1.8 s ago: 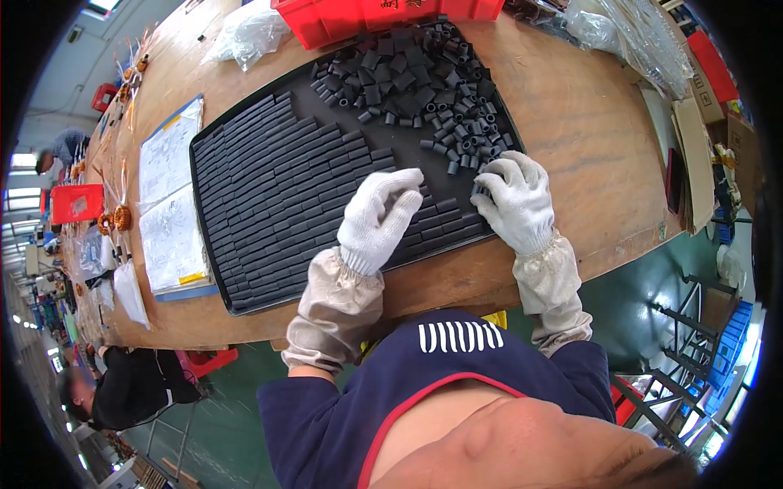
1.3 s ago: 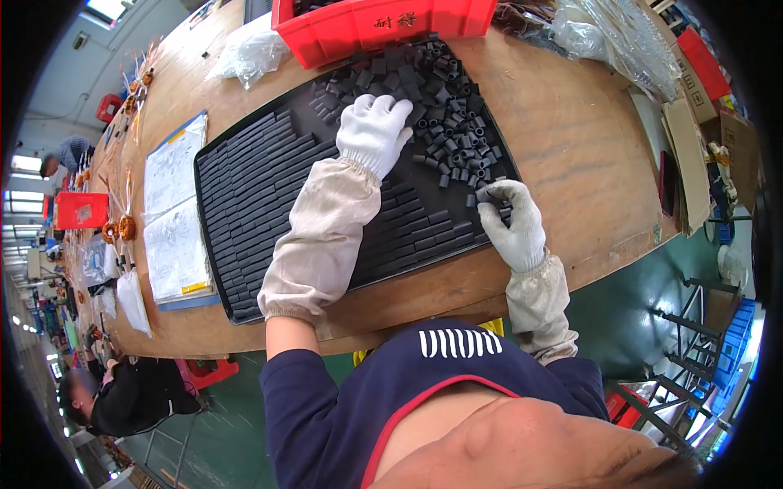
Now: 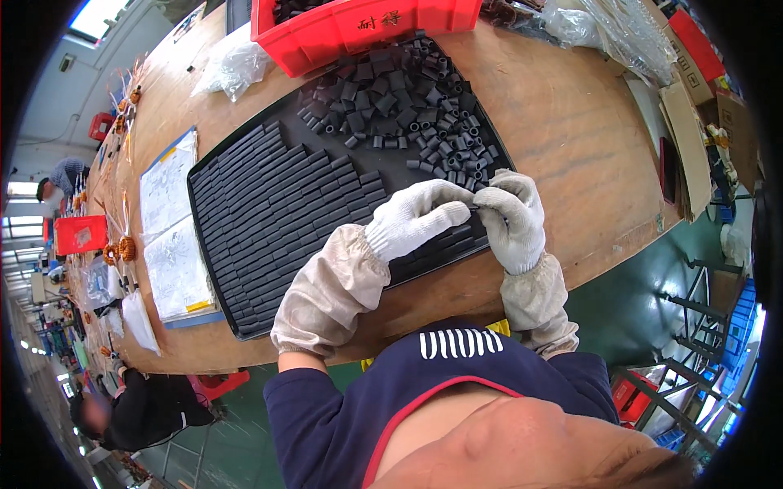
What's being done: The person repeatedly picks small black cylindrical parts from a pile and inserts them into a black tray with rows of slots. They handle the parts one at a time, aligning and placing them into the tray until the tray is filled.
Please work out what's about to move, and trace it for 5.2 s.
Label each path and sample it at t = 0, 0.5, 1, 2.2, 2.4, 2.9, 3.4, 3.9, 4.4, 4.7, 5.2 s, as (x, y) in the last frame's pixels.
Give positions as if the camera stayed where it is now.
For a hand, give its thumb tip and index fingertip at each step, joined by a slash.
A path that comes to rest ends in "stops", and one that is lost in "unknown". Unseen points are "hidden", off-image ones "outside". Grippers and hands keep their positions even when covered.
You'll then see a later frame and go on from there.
small dark cylindrical core: hidden (487, 198) (465, 200) hidden hidden hidden hidden hidden hidden hidden hidden
small dark cylindrical core: hidden hidden hidden (472, 204) (472, 203) (481, 203) (464, 227) hidden hidden hidden hidden
small dark cylindrical core: hidden hidden hidden hidden hidden hidden hidden (483, 209) (462, 205) hidden hidden
left hand: (462, 213)/(465, 200) (453, 204)/(454, 191) (457, 213)/(456, 198) (355, 137)/(355, 122) (376, 145)/(376, 132) (395, 153)/(404, 136) (438, 189)/(448, 181) (450, 214)/(455, 206) (452, 208)/(455, 204) (423, 179)/(421, 162) (392, 188)/(388, 178)
right hand: (481, 206)/(478, 197) (485, 206)/(489, 186) (473, 213)/(474, 195) (476, 214)/(477, 197) (476, 212)/(477, 194) (478, 215)/(488, 196) (467, 232)/(467, 214) (479, 221)/(491, 198) (470, 212)/(471, 199) (469, 210)/(467, 192) (490, 199)/(491, 183)

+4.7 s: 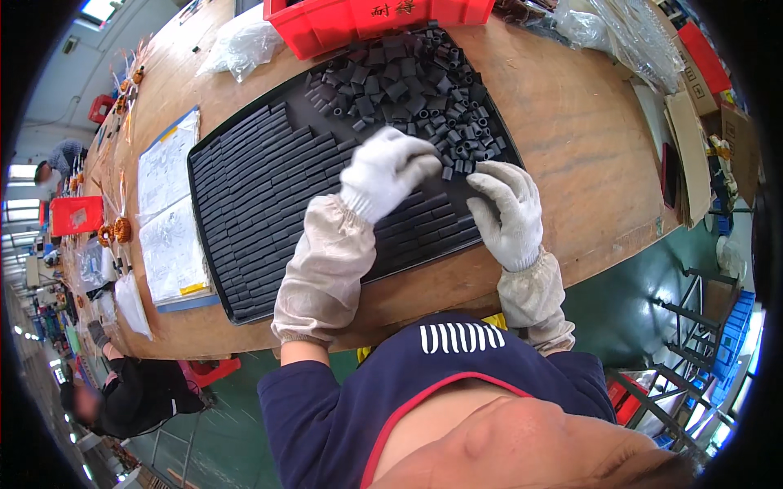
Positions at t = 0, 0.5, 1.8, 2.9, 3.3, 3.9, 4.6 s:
bunch of flat black sleeves: hidden hidden hidden hidden (376, 140) (372, 182) (365, 188)
left hand: (430, 166)/(429, 150) (397, 174)/(393, 164) (394, 158)/(415, 152) (397, 62)/(399, 40) (363, 120)/(384, 103) (365, 154)/(387, 146) (366, 155)/(395, 145)
right hand: (475, 200)/(475, 181) (497, 189)/(499, 174) (503, 186)/(502, 164) (510, 191)/(511, 174) (491, 185)/(488, 174) (408, 162)/(399, 145) (404, 173)/(389, 168)

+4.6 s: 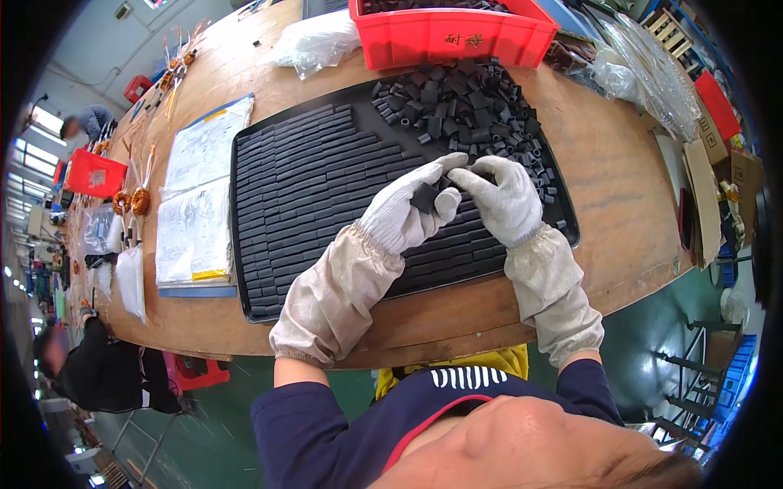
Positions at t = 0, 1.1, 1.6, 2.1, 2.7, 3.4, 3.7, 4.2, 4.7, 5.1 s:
bunch of flat black sleeves: (426, 197) (428, 200) (437, 195) hidden hidden hidden (440, 227) (436, 265) (450, 266) (454, 264)
left hand: (433, 163)/(459, 160) (434, 165)/(447, 165) (469, 190)/(467, 184) (461, 189)/(461, 183) (461, 187)/(463, 183) (465, 181)/(474, 177) (468, 204)/(492, 197) (470, 270)/(510, 266) (484, 271)/(520, 269) (489, 268)/(521, 262)
right hand: (467, 187)/(455, 179) (483, 178)/(477, 164) (484, 189)/(472, 181) (488, 176)/(483, 155) (480, 186)/(473, 173) (494, 171)/(496, 150) (473, 132)/(467, 111) (372, 89)/(367, 78) (375, 76)/(366, 69) (383, 96)/(372, 97)

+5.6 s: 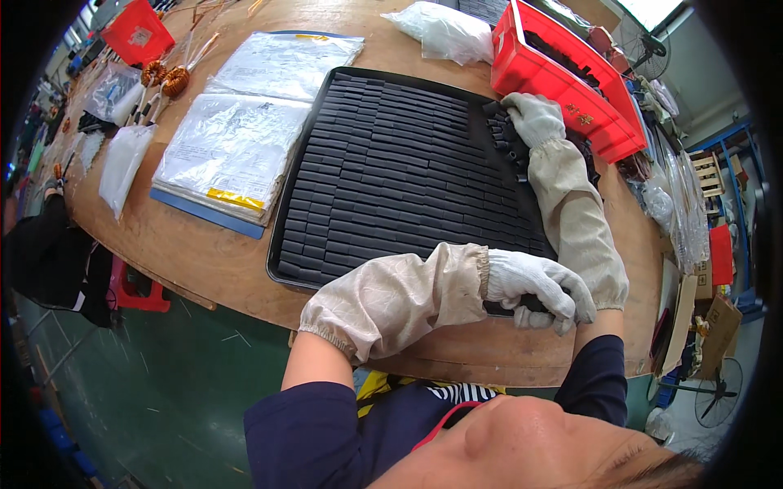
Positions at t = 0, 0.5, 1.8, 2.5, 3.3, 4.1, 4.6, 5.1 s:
left hand: (570, 316)/(582, 317) (560, 317)/(585, 312) (567, 313)/(585, 304) (549, 243)/(535, 209) (560, 235)/(549, 235) (552, 221)/(548, 228) (553, 223)/(547, 228) (555, 236)/(545, 236)
right hand: (509, 111)/(507, 103) (488, 120)/(493, 114) (566, 154)/(553, 144) (548, 238)/(549, 220) (558, 240)/(556, 228) (557, 226)/(551, 206) (560, 228)/(558, 208) (566, 237)/(562, 220)

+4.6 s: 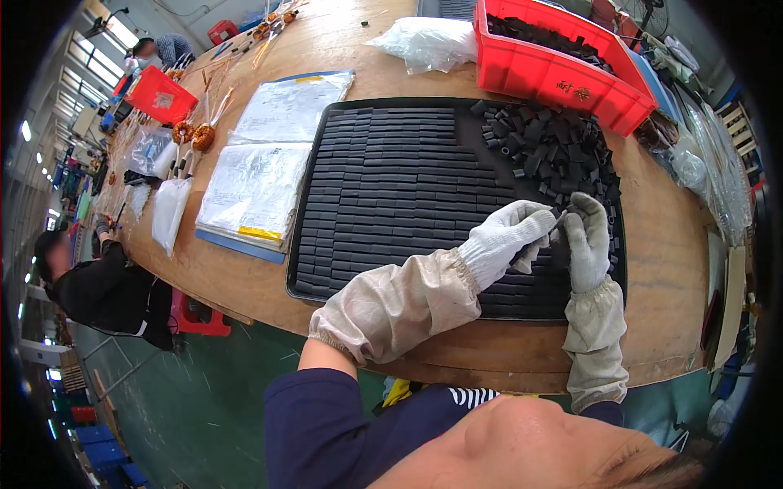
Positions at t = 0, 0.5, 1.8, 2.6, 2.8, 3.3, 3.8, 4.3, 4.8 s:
bunch of flat black sleeves: hidden hidden hidden (499, 230) (501, 230) (506, 236) (508, 244) hidden hidden
left hand: (548, 213)/(549, 220) (554, 228)/(550, 229) (553, 227)/(549, 228) (514, 188)/(523, 190) (513, 195)/(522, 191) (519, 200)/(533, 195) (530, 207)/(543, 202) (545, 233)/(546, 217) (542, 227)/(547, 216)
right hand: (569, 217)/(566, 196) (574, 227)/(566, 208) (563, 232)/(563, 221) (562, 222)/(562, 207) (556, 233)/(548, 215) (560, 231)/(562, 212) (559, 225)/(561, 214) (567, 230)/(570, 215) (550, 236)/(562, 221)

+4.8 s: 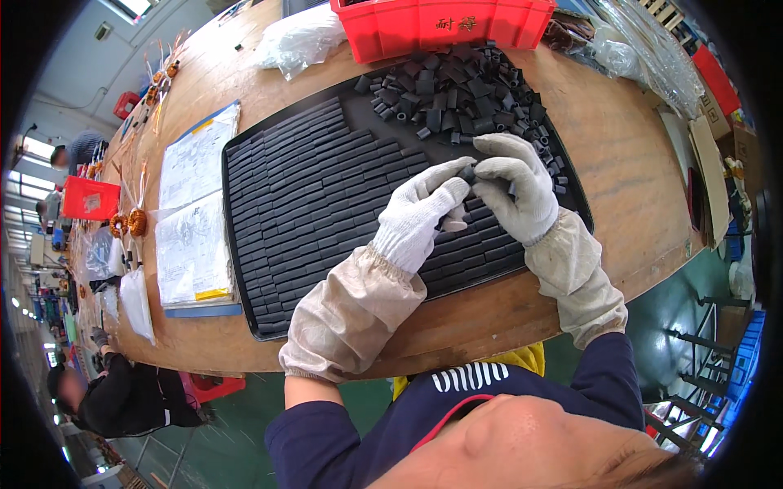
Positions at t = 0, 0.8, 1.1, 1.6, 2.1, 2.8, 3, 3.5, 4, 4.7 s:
small black sleeved cylinder: (467, 175) (488, 159) (437, 136) (373, 113) (372, 105) hidden hidden hidden hidden hidden
flat black sleeve: hidden hidden hidden (509, 211) (518, 209) (517, 213) (508, 215) (484, 179) (464, 185) (464, 202)
small dark cylindrical core: hidden hidden hidden hidden hidden hidden hidden (508, 129) (497, 185) (491, 197)
left hand: (461, 182)/(468, 165) (468, 181)/(469, 161) (496, 217)/(519, 184) (492, 188)/(525, 198) (505, 211)/(528, 226) (504, 218)/(527, 228) (507, 227)/(528, 235) (499, 194)/(500, 196) (474, 201)/(474, 183) (474, 218)/(471, 192)
right hand: (478, 186)/(483, 167) (497, 166)/(492, 147) (507, 134)/(505, 111) (382, 111)/(372, 104) (386, 107)/(366, 93) (409, 113)/(399, 98) (415, 117)/(405, 101) (504, 146)/(502, 120) (495, 202)/(501, 174) (495, 212)/(503, 196)

